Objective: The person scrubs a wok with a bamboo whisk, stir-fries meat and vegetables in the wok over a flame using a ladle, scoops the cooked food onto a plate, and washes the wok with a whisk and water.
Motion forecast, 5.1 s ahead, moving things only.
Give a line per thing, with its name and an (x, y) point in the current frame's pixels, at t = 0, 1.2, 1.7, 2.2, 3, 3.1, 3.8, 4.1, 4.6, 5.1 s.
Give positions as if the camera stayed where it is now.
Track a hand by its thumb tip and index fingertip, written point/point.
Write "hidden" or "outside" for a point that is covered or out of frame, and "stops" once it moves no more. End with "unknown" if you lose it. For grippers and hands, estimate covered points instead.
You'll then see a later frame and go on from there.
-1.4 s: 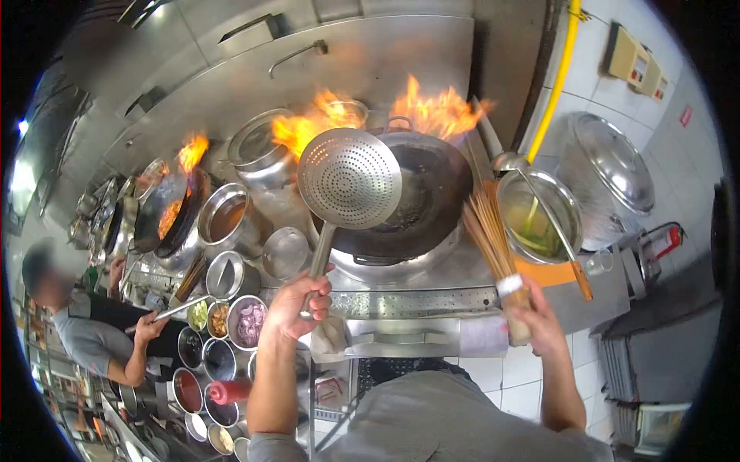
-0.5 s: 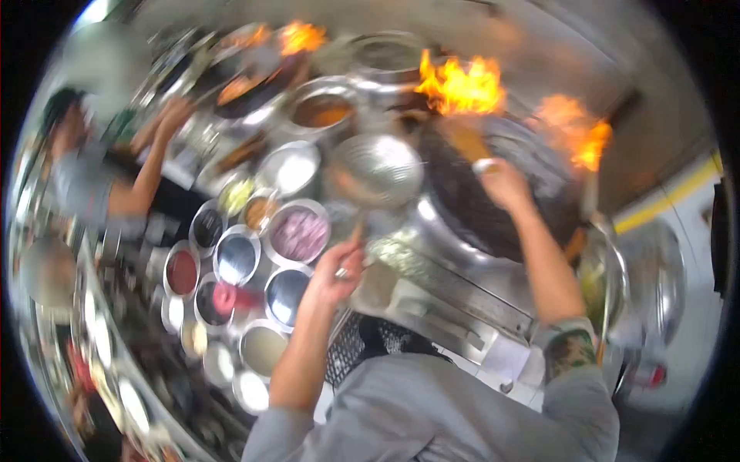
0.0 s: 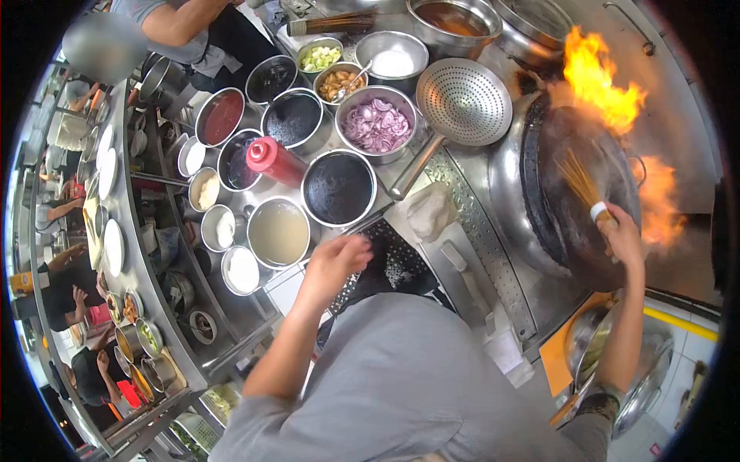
bamboo wok whisk: (587, 194) (612, 210) (589, 215) (624, 239) (627, 214) (615, 179) (646, 265) (639, 297) (595, 336) (557, 339)
large black wok: (587, 196) (587, 196) (587, 196) (587, 196) (587, 196) (587, 196) (587, 196) (591, 193) (592, 139) (554, 17)
crumpled beige cloth: (430, 213) (430, 213) (430, 213) (430, 213) (430, 213) (430, 213) (527, 237) (544, 242) (555, 187) (541, 49)
left hand: (358, 236)/(364, 241) (529, 275)/(543, 255) (560, 247)/(556, 238) (570, 272)/(563, 262) (508, 248)/(508, 210) (434, 222)/(421, 191) (536, 203)/(535, 219) (554, 222)/(558, 243) (567, 166)/(571, 179) (550, 38)/(552, 42)
right hand: (603, 221)/(607, 205) (627, 241)/(626, 228) (598, 257)/(599, 235) (624, 266)/(625, 262) (629, 234)/(629, 226) (617, 213)/(618, 202) (634, 305)/(645, 287) (615, 339)/(636, 325) (564, 380)/(581, 368) (525, 373)/(544, 367)

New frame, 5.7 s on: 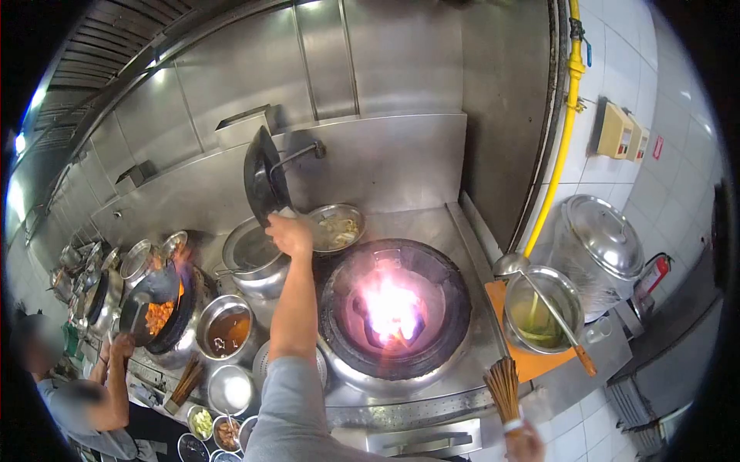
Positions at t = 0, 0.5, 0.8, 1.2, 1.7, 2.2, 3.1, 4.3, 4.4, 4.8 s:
bamboo wok whisk: (508, 401) (513, 363) (497, 280) (465, 353) (425, 252) (428, 252) (483, 237) hidden hidden hidden
large black wok: (265, 179) (310, 277) (405, 304) (409, 308) (389, 317) stops
crumpled beige cloth: (295, 217) (290, 341) (384, 404) (384, 404) (405, 394) (391, 405) (349, 447) hidden hidden hidden
left hand: (293, 219)/(276, 219) (278, 320)/(284, 320) (387, 390)/(383, 377) (396, 402)/(392, 385) (399, 381)/(406, 377) (385, 389)/(388, 387) (352, 442)/(331, 441) unknown
right hand: (514, 439)/(523, 423) (530, 411)/(538, 388) (522, 322)/(528, 300) (509, 363)/(501, 349) (432, 262)/(439, 244) (437, 293)/(446, 283) (502, 277)/(505, 258) outside outside outside

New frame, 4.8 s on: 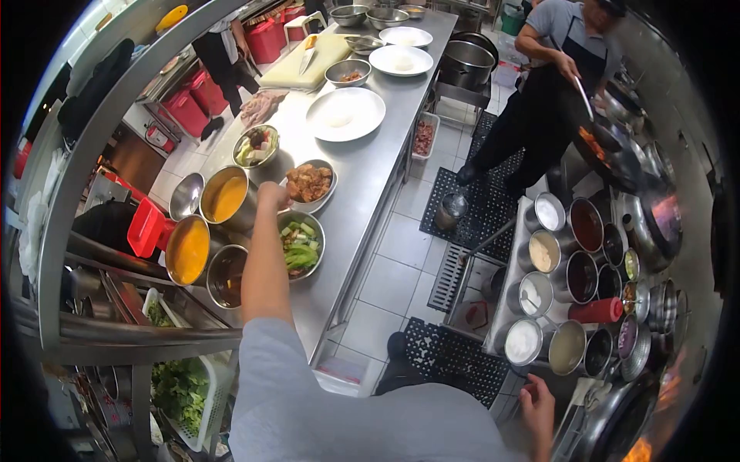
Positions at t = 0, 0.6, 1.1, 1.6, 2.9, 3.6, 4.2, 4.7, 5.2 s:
long steel ladle with wooden grip: hidden hidden hidden outside outside (673, 340) (676, 397) (639, 453) outside
small steel bowl: (309, 184) (321, 169) (365, 156) (646, 373) (647, 418) (590, 322) (353, 190) hidden hidden
fried meat pieces with vegetables: (308, 182) (319, 168) (360, 154) (642, 366) (625, 429) stops
left hand: (285, 197)/(285, 198) (305, 181)/(307, 181) (348, 158)/(351, 153) (646, 375)/(647, 372) (649, 412)/(651, 409) (571, 342)/(568, 345) (385, 203)/(378, 200) (605, 306)/(599, 281) (606, 396)/(607, 380)
right hand: (524, 392)/(530, 378) (520, 402)/(527, 389) (542, 419)/(548, 408) outside outside (666, 373)/(668, 362) unknown

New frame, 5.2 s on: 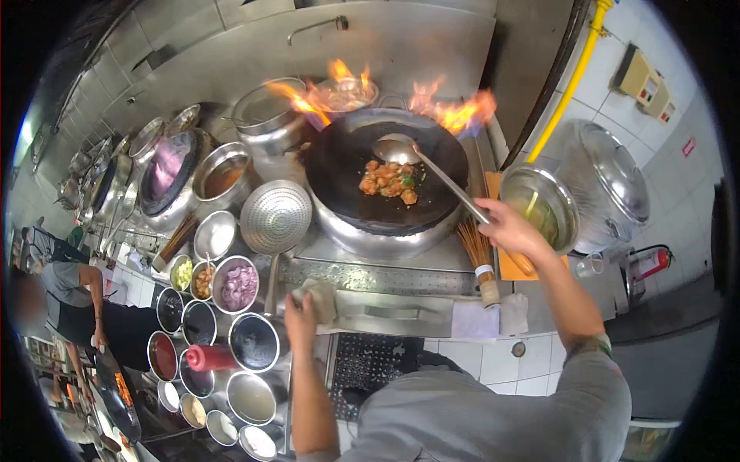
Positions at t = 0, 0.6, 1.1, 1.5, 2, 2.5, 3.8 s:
large black wok: (387, 169) (387, 169) (390, 193) (390, 191) (390, 193) (391, 177) (405, 179)
crumpled beige cloth: (317, 300) (344, 276) (383, 275) (391, 290) (386, 297) (392, 269) (405, 263)
long steel ladle with wooden grip: (450, 187) (442, 167) (479, 210) (468, 195) (454, 183) (454, 180) (463, 191)
fried meat pieces with vegetables: (390, 181) (382, 169) (391, 178) (377, 149) (388, 131) (381, 144) (390, 165)
left hand: (312, 298)/(295, 296) (329, 261)/(338, 258) (377, 241)/(398, 245) (385, 268)/(396, 264) (385, 277)/(397, 273) (388, 259)/(401, 257) (408, 249)/(417, 244)
right hand: (485, 227)/(477, 200) (490, 217)/(478, 190) (550, 239)/(530, 213) (534, 238)/(516, 212) (522, 227)/(503, 203) (514, 224)/(497, 199) (486, 215)/(475, 207)

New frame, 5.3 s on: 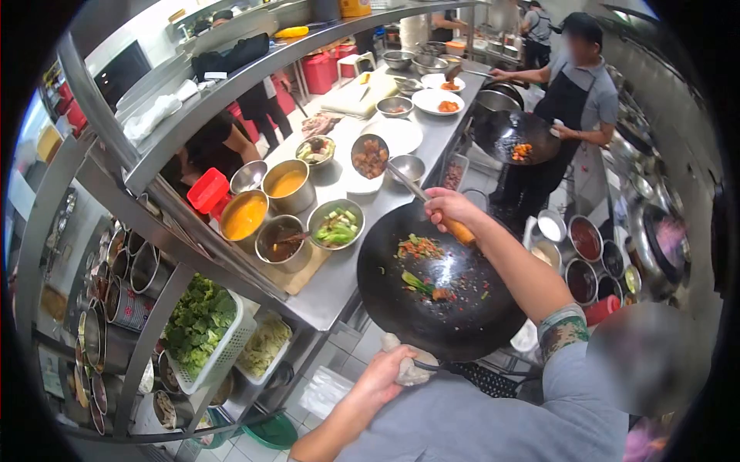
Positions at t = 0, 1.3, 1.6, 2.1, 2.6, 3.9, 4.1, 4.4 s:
large black wok: (443, 281) (441, 228) (436, 238) (426, 231) (392, 171) (300, 152) (301, 152) (289, 148)
crumpled beige cloth: (409, 362) (409, 284) (400, 297) (394, 293) (371, 239) (285, 228) (288, 228) (284, 223)
long steel ladle with wooden grip: (410, 186) (456, 238) (407, 191) (413, 186) (411, 209) (391, 173) (379, 150) (406, 168)
fried meat pieces with vegetables: (370, 159) (363, 181) stops
left hand: (412, 352)/(421, 348) (415, 276)/(421, 276) (405, 287)/(412, 289) (397, 283)/(402, 284) (374, 228)/(379, 227) (284, 214)/(289, 212) (286, 215)/(290, 214) (280, 210)/(284, 209)
right hand: (427, 206)/(424, 198) (486, 268)/(478, 258) (427, 225)/(424, 209) (428, 230)/(432, 209) (445, 265)/(442, 234) (460, 183)/(434, 171) (441, 169)/(420, 154) (466, 183)/(445, 168)

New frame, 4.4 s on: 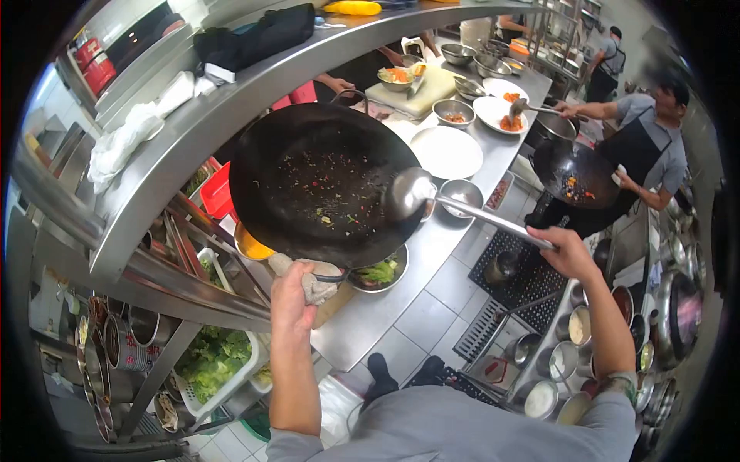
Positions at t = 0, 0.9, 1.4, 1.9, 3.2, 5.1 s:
large black wok: (328, 186) (312, 166) (374, 202) (609, 379) hidden hidden
crumpled beige cloth: (311, 280) (305, 238) (342, 286) (496, 433) outside outside
long steel ladle with wooden grip: (474, 214) (462, 199) (508, 213) (582, 422) hidden hidden
left hand: (307, 262)/(312, 258) (309, 226)/(308, 225) (343, 275)/(354, 274) (519, 447)/(523, 440) outside outside
right hand: (539, 251)/(522, 228) (528, 243)/(511, 223) (544, 307)/(549, 277) outside unknown

